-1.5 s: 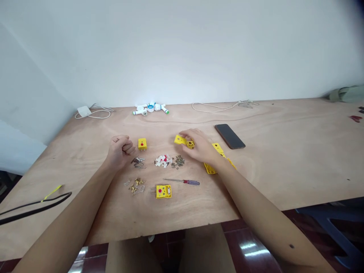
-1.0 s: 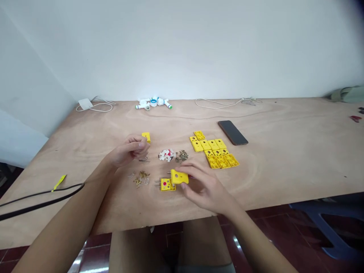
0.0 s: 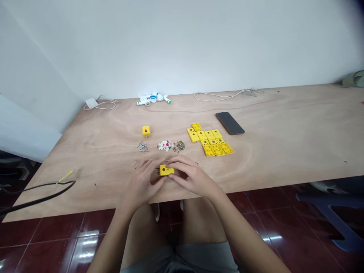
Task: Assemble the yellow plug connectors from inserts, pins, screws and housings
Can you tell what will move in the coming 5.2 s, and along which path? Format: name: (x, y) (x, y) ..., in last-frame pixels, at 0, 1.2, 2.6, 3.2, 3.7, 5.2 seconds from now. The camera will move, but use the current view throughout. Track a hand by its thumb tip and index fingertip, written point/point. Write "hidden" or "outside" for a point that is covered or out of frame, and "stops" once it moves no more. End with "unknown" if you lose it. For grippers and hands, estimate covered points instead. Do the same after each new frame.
yellow plug cover: (167, 171) (167, 169) (170, 170) (172, 163) (174, 160) (173, 159)
yellow plug base with pins and red insert: (165, 173) (166, 171) (169, 172) (171, 165) stops
screwdriver with purple and red handle: hidden hidden (184, 162) (200, 123) hidden (185, 142)
left hand: (163, 174)/(166, 161) (165, 176)/(166, 167) (166, 175)/(166, 181) (168, 167)/(162, 176) (173, 163)/(170, 166) (172, 167)/(170, 165)
right hand: (170, 175)/(164, 170) (171, 174)/(163, 166) (191, 166)/(189, 164) (199, 117)/(200, 120) unknown

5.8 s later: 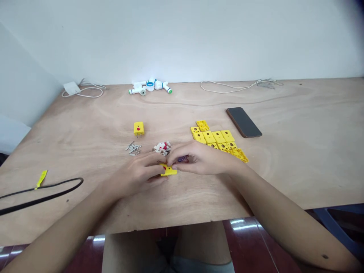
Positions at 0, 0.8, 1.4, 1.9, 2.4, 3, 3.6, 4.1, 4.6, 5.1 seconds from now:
screwdriver with purple and red handle: (182, 159) (176, 158) (173, 159) (173, 161) (174, 162) (177, 162) (177, 160) (187, 151) (182, 154) (179, 159)
left hand: (167, 174)/(166, 176) (167, 177)/(164, 176) (167, 174)/(160, 177) (166, 175)/(160, 176) (165, 174)/(161, 176) (165, 174)/(162, 175) (166, 174)/(163, 175) (167, 177)/(172, 170) stops
right hand: (172, 168)/(168, 171) (172, 167)/(164, 168) (172, 166)/(164, 169) (170, 168)/(163, 171) (169, 168)/(167, 172) (170, 170)/(168, 174) (171, 170)/(168, 171) (199, 121)/(199, 154) (193, 123)/(195, 155) (183, 134)/(189, 160)

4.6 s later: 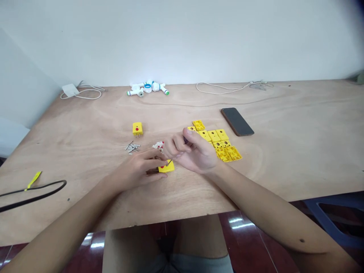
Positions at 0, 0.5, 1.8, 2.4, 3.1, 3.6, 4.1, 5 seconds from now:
screwdriver with purple and red handle: (179, 150) (176, 155) (165, 157) (167, 156) (172, 158) (170, 158) (171, 158) (172, 160)
right hand: (188, 122)/(191, 152) (179, 131)/(186, 157) (165, 158)/(154, 153) (164, 157)/(161, 162) (169, 149)/(178, 150) (166, 159)/(166, 153) (172, 156)/(171, 160) (161, 152)/(173, 161)

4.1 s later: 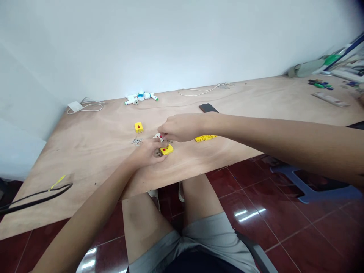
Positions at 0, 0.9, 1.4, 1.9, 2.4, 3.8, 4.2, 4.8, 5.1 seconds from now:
screwdriver with purple and red handle: (169, 139) (170, 140) (169, 138) (168, 140) (171, 131) (169, 145) (171, 134) hidden hidden
right hand: (170, 137)/(170, 140) (161, 136)/(171, 139) (166, 141)/(171, 140) (167, 138)/(166, 140) (163, 131)/(155, 125) (167, 141)/(167, 154) (171, 122)/(166, 136) (163, 159)/(161, 148) (165, 154)/(159, 143)

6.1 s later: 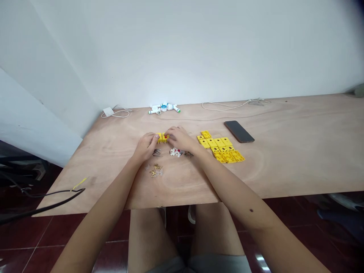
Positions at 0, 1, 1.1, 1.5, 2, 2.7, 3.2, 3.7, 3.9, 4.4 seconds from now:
screwdriver with purple and red handle: hidden hidden hidden (186, 120) (230, 160) (212, 170) (205, 157) stops
small brass terminal: hidden hidden hidden hidden hidden hidden hidden hidden (165, 167) (170, 158)
left hand: (158, 135)/(160, 143) (155, 133)/(158, 137) (155, 133)/(158, 138) (150, 132)/(154, 132) (147, 136)/(153, 129) (152, 141)/(144, 146) (153, 135)/(145, 139) (158, 138)/(148, 142) (159, 138)/(146, 143) (168, 154)/(153, 153)
right hand: (169, 139)/(164, 138) (168, 139)/(163, 136) (168, 139)/(163, 136) (180, 119)/(174, 120) (235, 158)/(224, 158) (208, 173)/(204, 168) (186, 153)/(182, 153) (169, 167)/(163, 169) (170, 167)/(164, 166) (171, 158)/(171, 160)

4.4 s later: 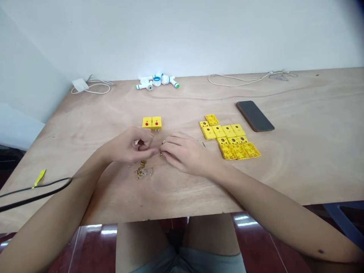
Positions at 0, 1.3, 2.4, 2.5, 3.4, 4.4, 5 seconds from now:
small brass terminal: (161, 154) (164, 138) (169, 128) (168, 130) (168, 132) stops
silver metal pin: hidden (160, 143) (163, 128) (165, 129) (166, 131) stops
left hand: (157, 150)/(135, 150) (163, 147)/(160, 147) (166, 131)/(163, 125) (167, 131)/(164, 126) (170, 134)/(167, 129) (171, 135)/(170, 132) (171, 133)/(170, 133)
right hand: (162, 154)/(162, 156) (168, 139)/(162, 137) (171, 133)/(169, 130) (169, 134)/(169, 131) (166, 134)/(168, 131) (165, 137)/(166, 141) (166, 137)/(167, 141)

